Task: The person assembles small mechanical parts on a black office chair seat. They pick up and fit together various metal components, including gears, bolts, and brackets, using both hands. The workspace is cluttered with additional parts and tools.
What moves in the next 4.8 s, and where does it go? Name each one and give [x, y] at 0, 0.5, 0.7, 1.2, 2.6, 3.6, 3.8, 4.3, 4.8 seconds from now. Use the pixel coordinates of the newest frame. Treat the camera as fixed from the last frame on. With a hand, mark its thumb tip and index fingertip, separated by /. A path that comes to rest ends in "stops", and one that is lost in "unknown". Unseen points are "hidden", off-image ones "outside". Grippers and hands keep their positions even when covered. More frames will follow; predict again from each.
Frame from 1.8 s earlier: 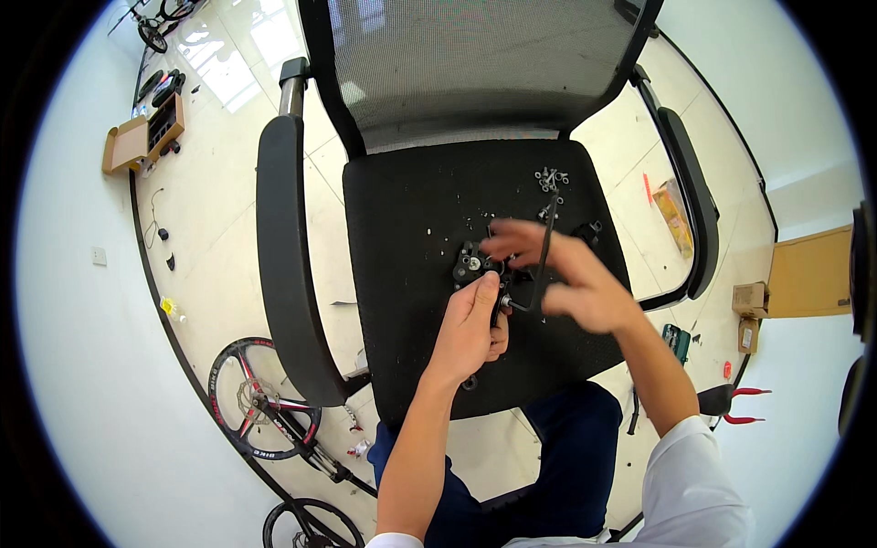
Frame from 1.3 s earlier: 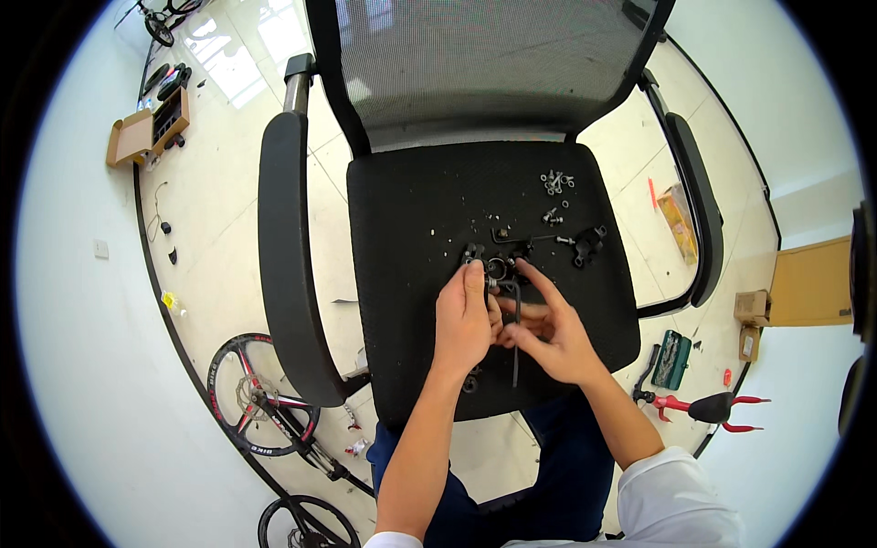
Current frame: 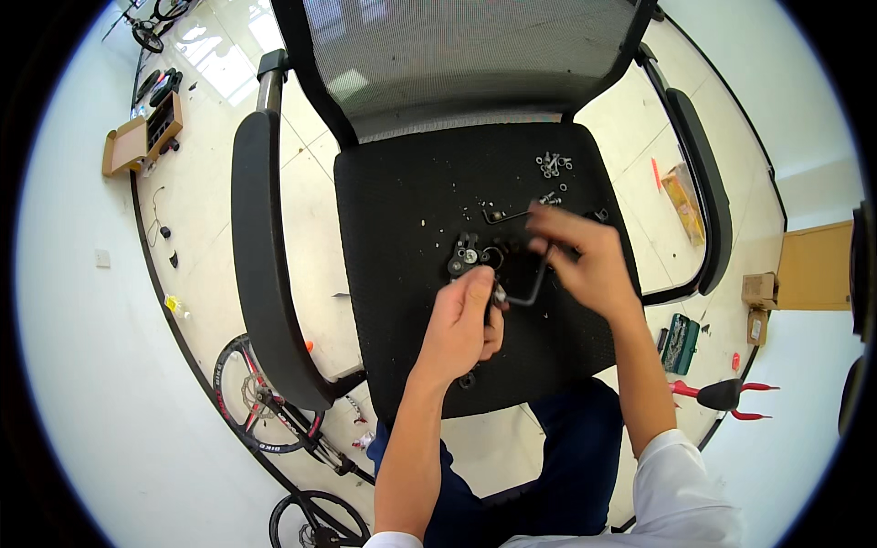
black metal bracket assembly: [492, 297] [499, 299] [513, 305] [503, 298] [473, 284] [488, 290] [483, 299] [496, 276] [497, 273]
large black hex key: [541, 271] [551, 275] [537, 316] [559, 277] [519, 287] hidden hidden hidden hidden
left hand: [489, 269]/[501, 306] [491, 269]/[505, 307] [512, 281]/[511, 308] [501, 271]/[504, 303] [465, 252]/[481, 280] [476, 259]/[498, 282] [477, 269]/[495, 280] [492, 262]/[495, 272] [495, 266]/[498, 270]
right hand: [540, 245]/[537, 216] [530, 265]/[538, 198] [533, 261]/[606, 161] [542, 242]/[585, 198] [557, 287]/[557, 293] [500, 269]/[499, 271] [502, 273]/[499, 272] [512, 257]/[510, 262] [516, 258]/[512, 257]

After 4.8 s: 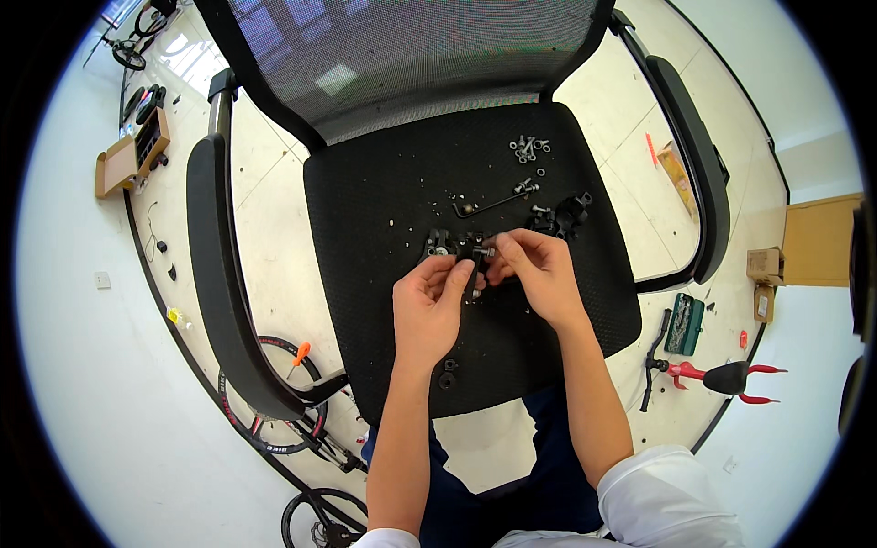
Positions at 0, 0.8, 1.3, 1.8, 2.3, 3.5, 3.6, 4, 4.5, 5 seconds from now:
right hand: [491, 252]/[488, 252] [487, 261]/[493, 244] [498, 246]/[503, 227] [490, 257]/[492, 241] [494, 244]/[488, 252] [484, 251]/[484, 255] [486, 250]/[486, 252] [484, 260]/[483, 254] [487, 261]/[487, 255] [488, 265]/[492, 256]

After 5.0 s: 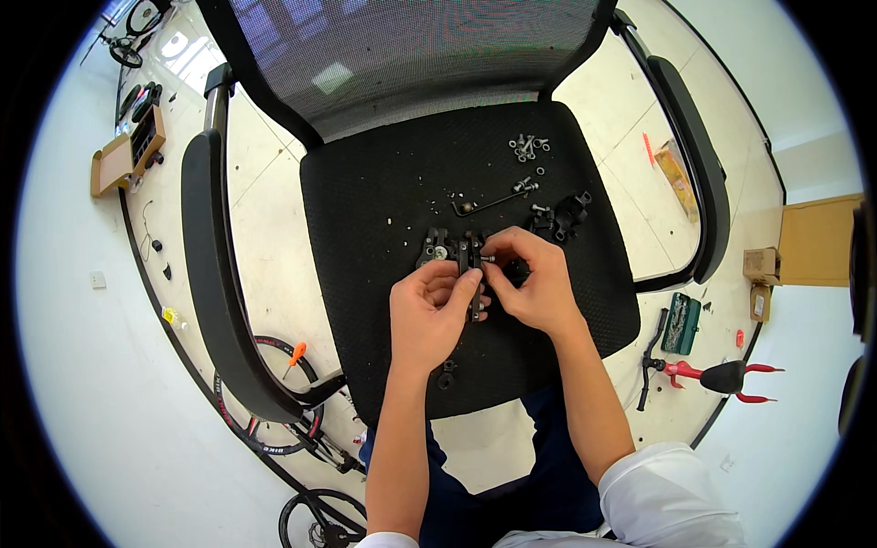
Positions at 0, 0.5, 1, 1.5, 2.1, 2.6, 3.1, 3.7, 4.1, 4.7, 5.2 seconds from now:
black metal bracket assembly: [471, 275] [468, 264] [466, 263] [467, 262] [452, 245] [454, 245] [451, 246] [418, 244] [436, 250] [438, 252] [446, 267]
large black hex key: hidden hidden hidden hidden hidden hidden [501, 281] [490, 253] [478, 254] [483, 259] [481, 264]
silver bolt: [488, 259] [485, 251] [484, 250] [444, 217] [414, 157] stops
left hand: [475, 272]/[475, 276] [466, 270]/[463, 267] [464, 269]/[462, 267] [465, 269]/[464, 266] [453, 265]/[451, 258] [463, 274]/[457, 258] [459, 271]/[451, 257] [444, 268]/[436, 243] [458, 275]/[454, 255] [461, 279]/[459, 258] [453, 284]/[465, 268]
right hand: [487, 265]/[491, 255] [493, 252]/[489, 250] [497, 245]/[495, 238] [489, 255]/[489, 235] [472, 273]/[468, 267] [477, 263]/[477, 268] [515, 235]/[519, 235] [493, 259]/[496, 254] [488, 257]/[479, 255] [486, 259]/[480, 256] [487, 266]/[480, 262]

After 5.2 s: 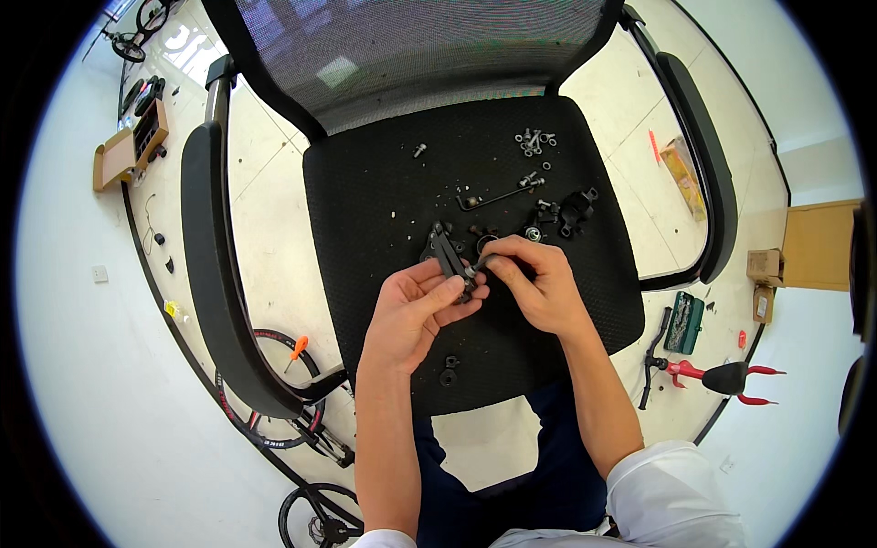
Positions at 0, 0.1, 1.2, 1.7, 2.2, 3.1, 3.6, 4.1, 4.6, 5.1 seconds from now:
black metal bracket assembly: [451, 262] [451, 263] [458, 272] [457, 340] [459, 338] [430, 292] [400, 238] [395, 233] [403, 255] [419, 247]
large black hex key: [486, 259] [485, 261] [498, 276] [495, 309] [479, 307] [502, 281] [494, 287] stops
silver bolt: [419, 151] [419, 151] [419, 151] [419, 151] [419, 151] [419, 151] [419, 151] [419, 151] [455, 249] [449, 250]
left hand: [458, 279]/[470, 262] [457, 281]/[470, 264] [468, 281]/[482, 273] [447, 249]/[451, 292] [428, 251]/[435, 292] [404, 240]/[417, 285] [385, 245]/[388, 243] [406, 251]/[391, 225] [413, 249]/[390, 241] [416, 243]/[401, 241]
right hand: [492, 261]/[485, 257] [491, 263]/[484, 259] [499, 278]/[488, 276] [485, 318]/[477, 316] [474, 312]/[474, 307] [483, 278]/[500, 280] [501, 216]/[492, 220] [429, 150]/[415, 140] [464, 256]/[460, 237] [464, 258]/[460, 246]

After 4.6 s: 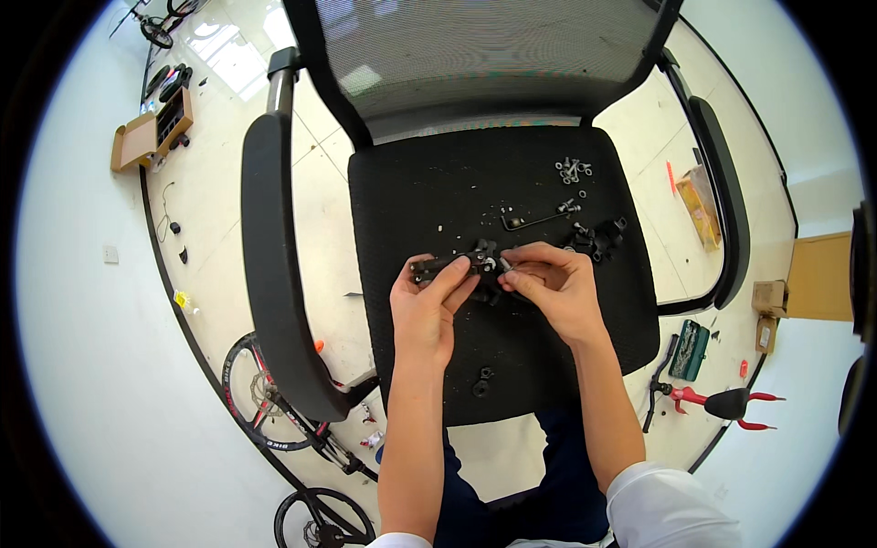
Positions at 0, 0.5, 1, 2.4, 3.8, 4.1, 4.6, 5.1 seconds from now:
black metal bracket assembly: [451, 267] [466, 261] [472, 267] [490, 273] [504, 283] [504, 286] stops
silver bolt: [504, 266] [499, 266] [500, 265] [505, 258] [515, 259] [518, 264] [523, 260] hidden
left hand: [462, 262]/[438, 253] [465, 257]/[448, 254] [476, 260]/[473, 252] [490, 266]/[492, 261] [501, 278]/[497, 269] [500, 278]/[498, 271] [504, 277]/[504, 272] [505, 278]/[508, 272]
right hand: [511, 273]/[507, 255] [510, 275]/[506, 264] [513, 274]/[509, 263] [518, 263]/[512, 251] [526, 253]/[524, 269] [525, 254]/[522, 280] [527, 255]/[523, 266] [526, 256]/[524, 271]

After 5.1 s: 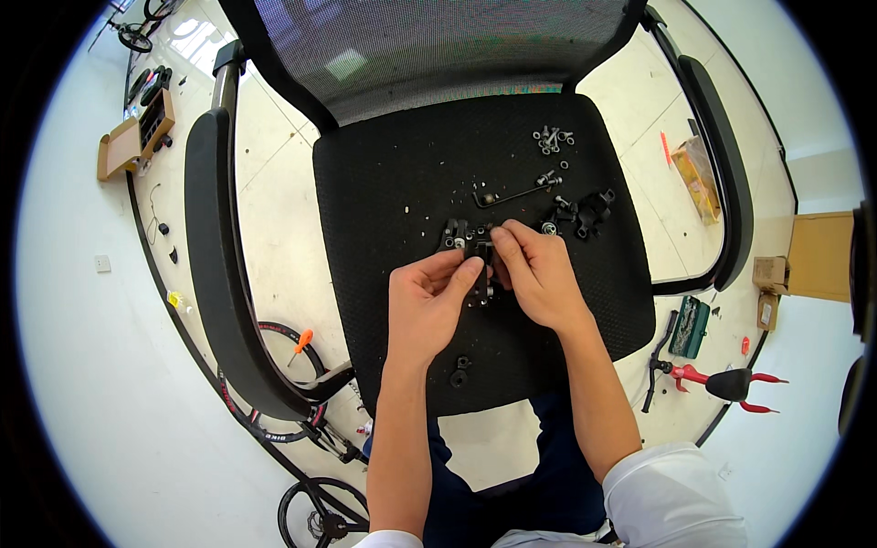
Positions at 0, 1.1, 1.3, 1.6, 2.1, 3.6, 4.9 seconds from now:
black metal bracket assembly: [481, 271] [485, 269] [484, 270] [482, 266] [480, 269] [463, 270] [478, 286]
silver bolt: hidden hidden [497, 236] [499, 233] [496, 239] [472, 244] [487, 251]
left hand: [475, 260]/[479, 253] [482, 264]/[481, 256] [481, 259]/[478, 256] [477, 258]/[471, 254] [473, 259]/[475, 251] [457, 259]/[449, 234] [468, 263]/[466, 247]
right hand: [497, 236]/[498, 252] [491, 239]/[493, 243] [488, 242]/[487, 246] [487, 240]/[486, 246] [487, 250]/[487, 241] [482, 264]/[475, 264] [491, 312]/[498, 298]

